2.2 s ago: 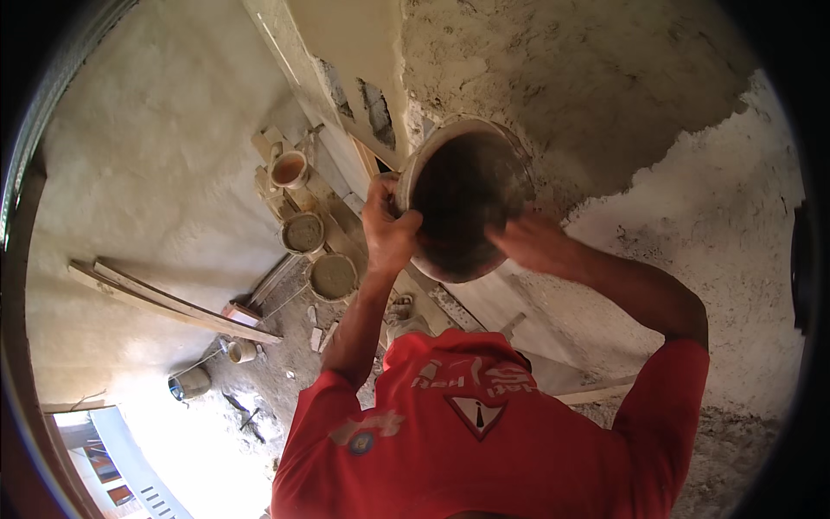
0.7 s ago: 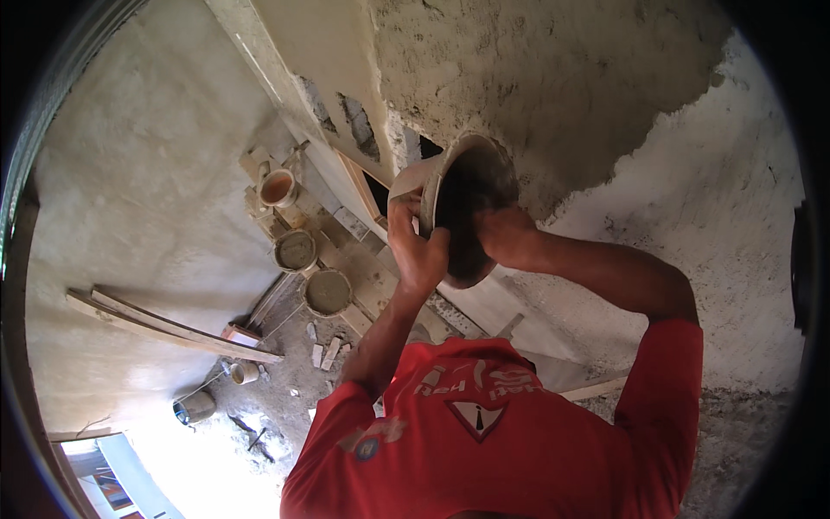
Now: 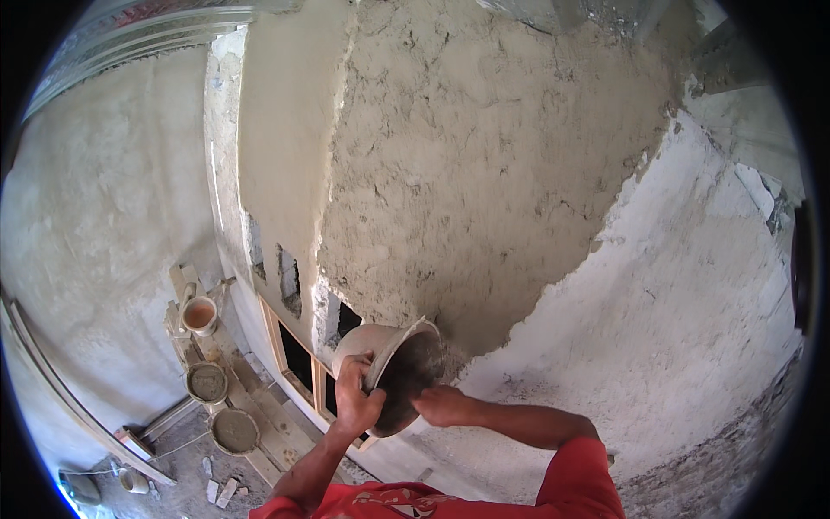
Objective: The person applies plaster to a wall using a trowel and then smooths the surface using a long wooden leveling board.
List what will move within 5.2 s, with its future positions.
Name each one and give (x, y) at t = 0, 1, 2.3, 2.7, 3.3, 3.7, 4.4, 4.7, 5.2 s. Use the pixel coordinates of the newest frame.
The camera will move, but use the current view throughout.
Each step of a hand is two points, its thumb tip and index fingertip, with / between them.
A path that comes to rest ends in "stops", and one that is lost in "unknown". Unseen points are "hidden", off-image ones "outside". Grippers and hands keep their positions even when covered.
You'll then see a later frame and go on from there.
cement-stained pinkish bucket: (389, 376) (368, 344) (345, 292) (344, 251) (330, 259) (323, 274) (312, 297) (297, 302) (285, 312)
wooden-handled trowel: (407, 387) (425, 344) (373, 329) (405, 263) (517, 106) (543, 69) (618, 141) (602, 167) (479, 93)
left hand: (376, 388)/(370, 374) (325, 359)/(322, 339) (311, 299)/(304, 281) (300, 265)/(297, 244) (287, 273)/(282, 254) (280, 285)/(274, 270) (272, 300)/(266, 286) (259, 307)/(253, 293) (248, 320)/(242, 305)
right hand: (422, 411)/(420, 403) (476, 374)/(458, 351) (383, 368)/(386, 345) (427, 311)/(442, 288) (509, 123)/(519, 115) (559, 78)/(562, 89) (642, 169)/(632, 175) (606, 196)/(600, 193) (489, 99)/(497, 109)

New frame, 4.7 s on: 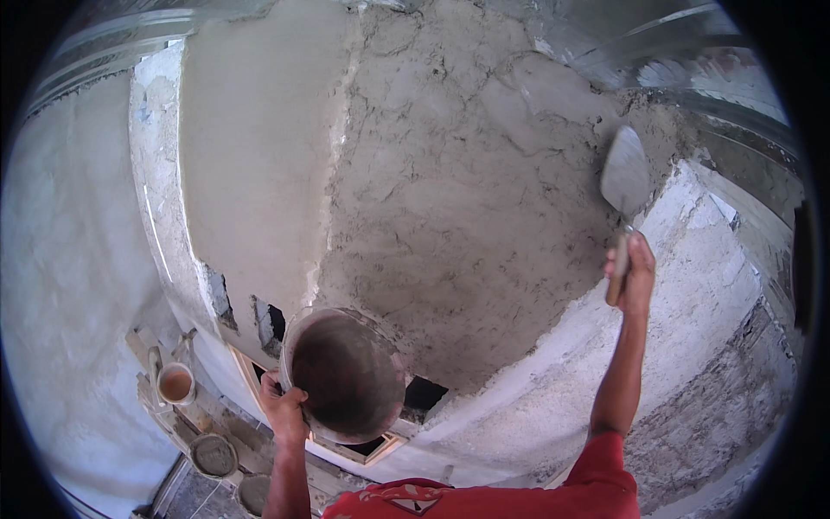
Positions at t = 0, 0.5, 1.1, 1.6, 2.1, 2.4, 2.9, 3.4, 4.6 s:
cement-stained pinkish bucket: (344, 375) (329, 387) (338, 385) (346, 387) (339, 396) (327, 389) (346, 361) (353, 363) (367, 345)
wooden-handled trowel: (625, 208) (526, 138) (591, 179) (557, 182) (477, 135) (439, 288) (356, 354) (385, 347) (383, 370)
left hand: (302, 393)/(289, 380) (290, 408)/(277, 394) (299, 402)/(288, 386) (305, 402)/(296, 384) (301, 413)/(289, 399) (291, 404)/(279, 388) (302, 382)/(293, 363) (313, 381)/(305, 361) (353, 371)/(349, 353)
right hand: (632, 234)/(620, 226) (546, 151)/(538, 153) (610, 212)/(603, 209) (570, 220)/(560, 208) (481, 156)/(475, 158) (457, 322)/(451, 310) (404, 364)/(383, 349) (436, 352)/(416, 340) (399, 384)/(383, 367)

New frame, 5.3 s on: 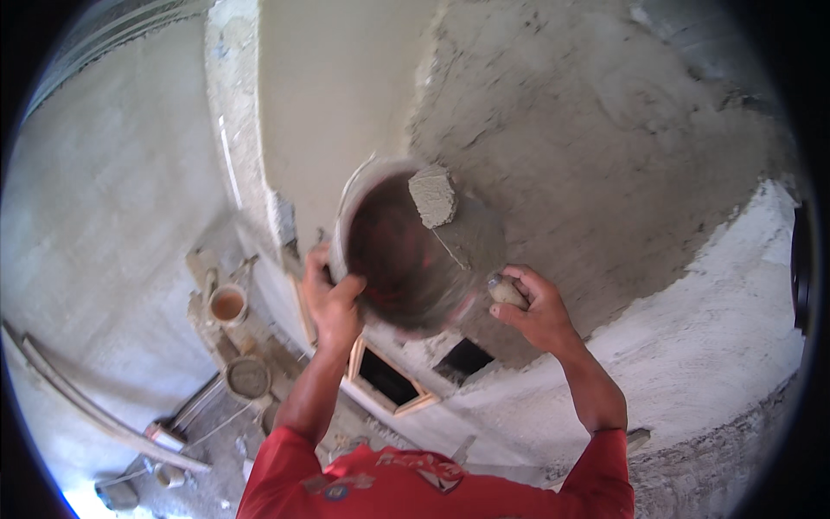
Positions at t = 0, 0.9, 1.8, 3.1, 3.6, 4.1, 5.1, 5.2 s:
cement-stained pinkish bucket: (412, 247) (394, 286) (366, 306) (363, 321) (381, 309) (402, 313) (419, 317) (418, 316)
wooden-handled trowel: (469, 259) (608, 39) (624, 135) (693, 146) (616, 214) (432, 305) (439, 285) (435, 291)
left hand: (357, 281)/(342, 261) (346, 305)/(337, 285) (320, 322)/(311, 305) (321, 334)/(312, 318) (337, 330)/(330, 308) (355, 345)/(342, 322) (376, 332)/(367, 313) (376, 331)/(368, 312)
right hand: (497, 308)/(498, 274) (619, 53)/(597, 56) (625, 165)/(611, 146) (702, 174)/(687, 170) (621, 275)/(606, 244) (454, 336)/(446, 312) (479, 323)/(467, 301) (475, 324)/(461, 301)

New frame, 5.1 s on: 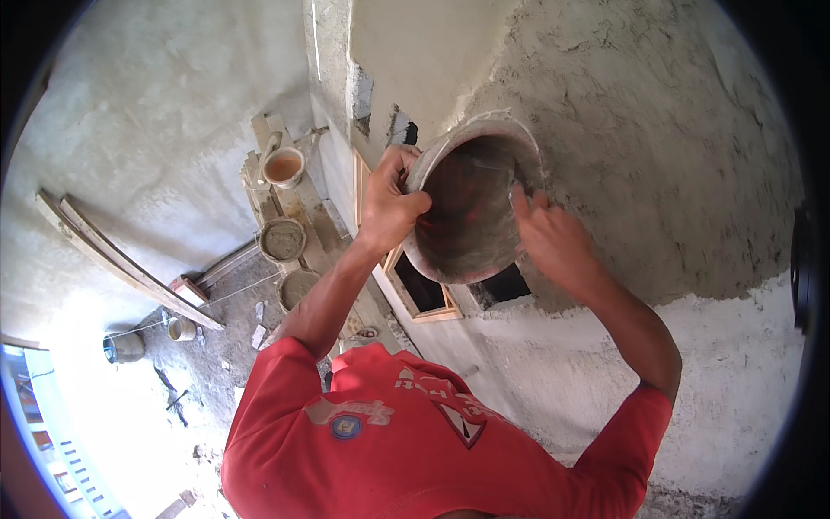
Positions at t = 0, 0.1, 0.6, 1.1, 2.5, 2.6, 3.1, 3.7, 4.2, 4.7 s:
cement-stained pinkish bucket: (472, 199) (471, 196) (470, 199) (476, 210) (479, 244) (471, 243) (460, 222) (450, 240) (413, 237) (369, 227)
wooden-handled trowel: (503, 179) (497, 185) (482, 228) (484, 226) (479, 307) (475, 308) (608, 291) hidden hidden (583, 274)
left hand: (420, 199)/(417, 175) (421, 198)/(419, 174) (434, 207)/(425, 187) (437, 223)/(436, 201) (446, 227)/(439, 204) (440, 221)/(431, 198) (412, 209)/(410, 186) (408, 221)/(406, 205) (376, 224)/(372, 212) (347, 250)/(340, 252)
right hand: (532, 235)/(527, 207) (527, 236)/(521, 206) (516, 256)/(511, 230) (519, 257)/(515, 249) (525, 321)/(492, 323) (521, 324)/(485, 325) (623, 360)/(605, 316) unknown

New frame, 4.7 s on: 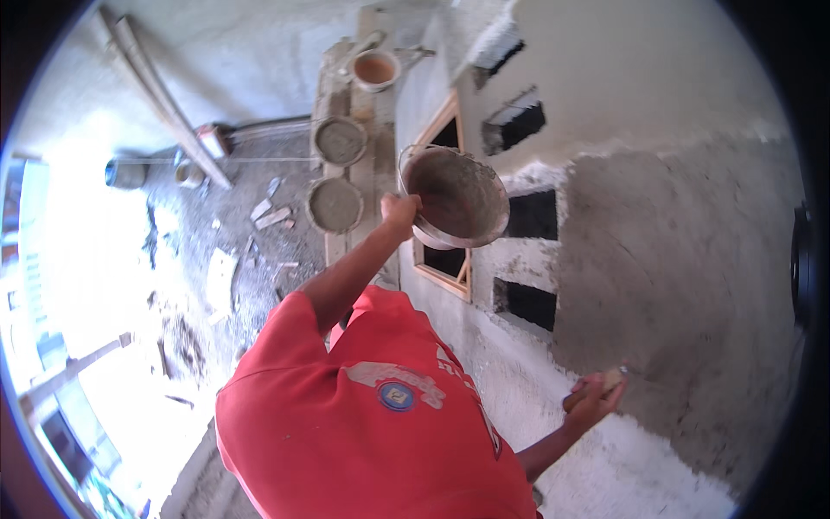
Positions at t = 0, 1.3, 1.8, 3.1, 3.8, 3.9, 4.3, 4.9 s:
cement-stained pinkish bucket: (455, 199) (266, 252) stops
wooden-handled trowel: (620, 374) (470, 335) (472, 387) (464, 327) (420, 244) (400, 224) (378, 206) (362, 202)
left hand: (417, 205)/(406, 201) (307, 304)/(303, 298) (322, 307)/(323, 307) (288, 312)/(286, 306) (301, 246)/(300, 243) (296, 232)/(293, 229) (299, 219)/(299, 217) (309, 214)/(311, 213)
right hand: (598, 375)/(622, 361) (461, 360)/(464, 353) (462, 400)/(463, 400) (463, 346)/(465, 351) (416, 266)/(419, 264) (404, 244)/(407, 240) (380, 222)/(382, 221) (357, 205)/(359, 206)

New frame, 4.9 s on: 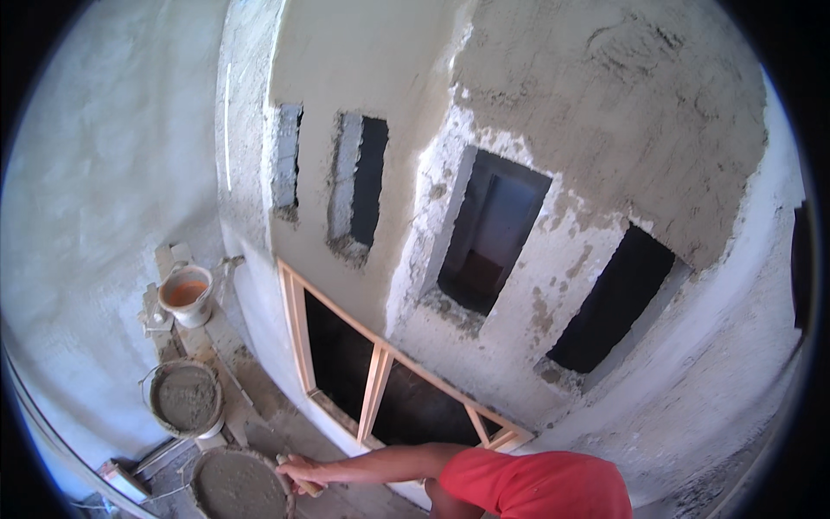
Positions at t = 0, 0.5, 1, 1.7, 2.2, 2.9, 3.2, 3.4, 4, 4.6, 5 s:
wooden-handled trowel: (278, 461) (269, 458) (264, 452) (338, 425) (310, 474) (341, 463) stops
bucket full of mortar: (240, 487) (237, 498) (242, 504) (301, 484) (309, 480) stops
left hand: outside/(227, 517) outside outside outside outside outside (259, 470)/(253, 471) (236, 442)/(235, 446) outside outside (484, 484)/(473, 491)
right hand: (274, 469)/(281, 470) (267, 471)/(277, 463) (270, 470)/(279, 466) (351, 446)/(352, 440) (339, 477)/(338, 473) (659, 502)/(647, 504) unknown

